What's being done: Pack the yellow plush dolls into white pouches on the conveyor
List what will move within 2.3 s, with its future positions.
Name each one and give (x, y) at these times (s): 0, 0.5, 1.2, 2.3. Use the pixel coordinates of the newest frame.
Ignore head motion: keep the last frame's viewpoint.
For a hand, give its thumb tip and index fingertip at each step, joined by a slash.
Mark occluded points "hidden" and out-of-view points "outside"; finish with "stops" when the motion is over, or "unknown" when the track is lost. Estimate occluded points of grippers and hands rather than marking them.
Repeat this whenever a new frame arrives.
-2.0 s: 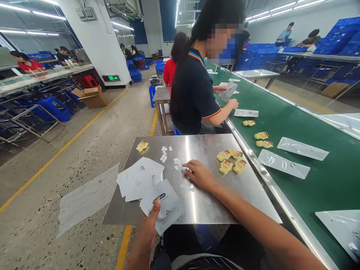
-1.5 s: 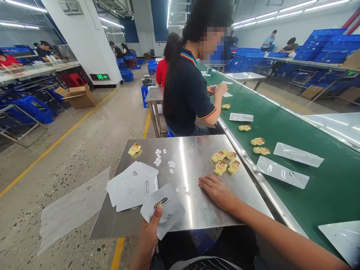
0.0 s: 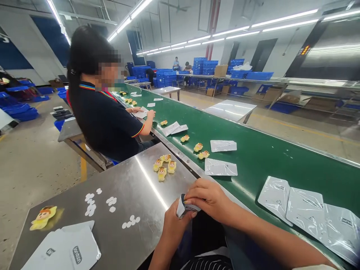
white pouch: (186, 206) (182, 190) (146, 210) outside
yellow plush doll: (198, 147) (198, 147) (213, 158) (186, 163)
yellow plush doll: (203, 155) (203, 155) (203, 155) (194, 177)
left hand: (194, 210)/(191, 202) (186, 191)/(185, 191) (143, 206)/(142, 199) outside
right hand: (188, 201)/(183, 203) (197, 171)/(194, 174) (207, 161)/(215, 151) (187, 163)/(188, 158)

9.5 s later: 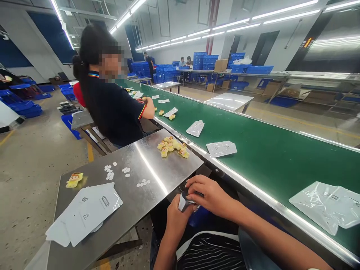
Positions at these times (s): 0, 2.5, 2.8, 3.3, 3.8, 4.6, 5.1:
white pouch: (186, 202) (186, 124) stops
white pouch: hidden (95, 204) (93, 205) (125, 233) (150, 225) (130, 225) (129, 216)
left hand: (195, 204)/(191, 197) (108, 209)/(102, 197) (106, 206)/(102, 196) (118, 218)/(130, 208) (142, 225)/(147, 223) (120, 223)/(118, 223) (122, 212)/(118, 210)
right hand: (188, 197)/(190, 199) (204, 121)/(204, 119) (166, 148)/(163, 143) (138, 214)/(133, 221) (146, 189)/(143, 185) (133, 180)/(129, 174) (153, 192)/(145, 178)

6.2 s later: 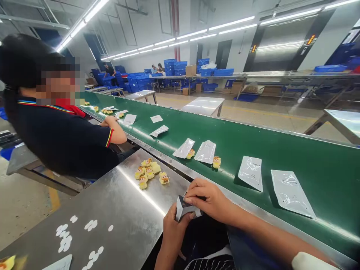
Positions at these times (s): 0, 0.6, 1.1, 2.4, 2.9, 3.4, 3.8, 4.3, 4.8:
white pouch: (187, 209) (207, 197) (202, 200) (239, 173) hidden hidden hidden hidden hidden
white pouch: (156, 119) (156, 119) (156, 119) (156, 119) (177, 127) (164, 127) (163, 162) (174, 189) (175, 185)
yellow plush doll: (217, 162) (219, 172) (207, 190) hidden hidden hidden hidden hidden hidden
yellow plush doll: (191, 154) (191, 154) (191, 154) (198, 133) hidden hidden hidden hidden (169, 176)
left hand: (191, 212)/(187, 204) (214, 198)/(210, 195) (215, 201)/(211, 193) (182, 167)/(180, 161) unknown
right hand: (189, 196)/(186, 197) (216, 174)/(218, 165) (209, 195)/(206, 184) (191, 125)/(193, 129) (167, 129)/(169, 127) (169, 131)/(170, 133) (168, 179)/(168, 178) (169, 171)/(172, 170) (166, 169)/(169, 163)

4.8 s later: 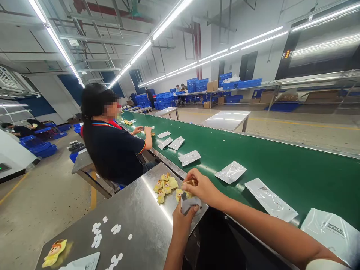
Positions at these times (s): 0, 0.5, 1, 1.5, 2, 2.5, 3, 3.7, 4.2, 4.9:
white pouch: (191, 205) (183, 189) (150, 194) stops
white pouch: hidden hidden outside outside outside outside outside outside (151, 256) (178, 236)
small white disc: hidden hidden hidden hidden hidden (99, 239) (126, 217) hidden hidden hidden
left hand: (196, 205)/(192, 200) (183, 220)/(170, 196) outside outside outside outside outside/(127, 266) outside (151, 252)/(150, 251) (180, 241)/(179, 239)
right hand: (183, 186)/(186, 181) (201, 175)/(205, 176) unknown

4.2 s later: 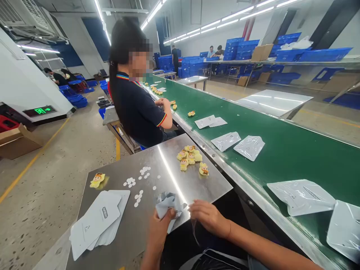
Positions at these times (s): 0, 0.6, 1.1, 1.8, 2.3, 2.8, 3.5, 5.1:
white pouch: (170, 208) (196, 202) (197, 196) (224, 196) (241, 177) (243, 154) (262, 154) (262, 154)
white pouch: (218, 121) (218, 121) (218, 121) (218, 121) (218, 121) (256, 139) (215, 158) (222, 188)
yellow plush doll: (191, 113) (191, 113) (191, 113) (191, 113) (191, 113) (191, 113) (220, 132) (223, 172)
left hand: (174, 207)/(171, 204) (202, 207)/(198, 205) (201, 202)/(198, 199) (241, 206)/(236, 192) (250, 175)/(250, 173) (247, 142)/(246, 142) (219, 151)/(215, 149) (230, 183)/(227, 178)
right hand: (197, 216)/(191, 216) (209, 166)/(204, 167) (208, 182)/(207, 166) (241, 202)/(231, 206) (252, 147)/(243, 150) (261, 144)/(260, 146) (224, 124)/(221, 133) (228, 179)/(223, 173)

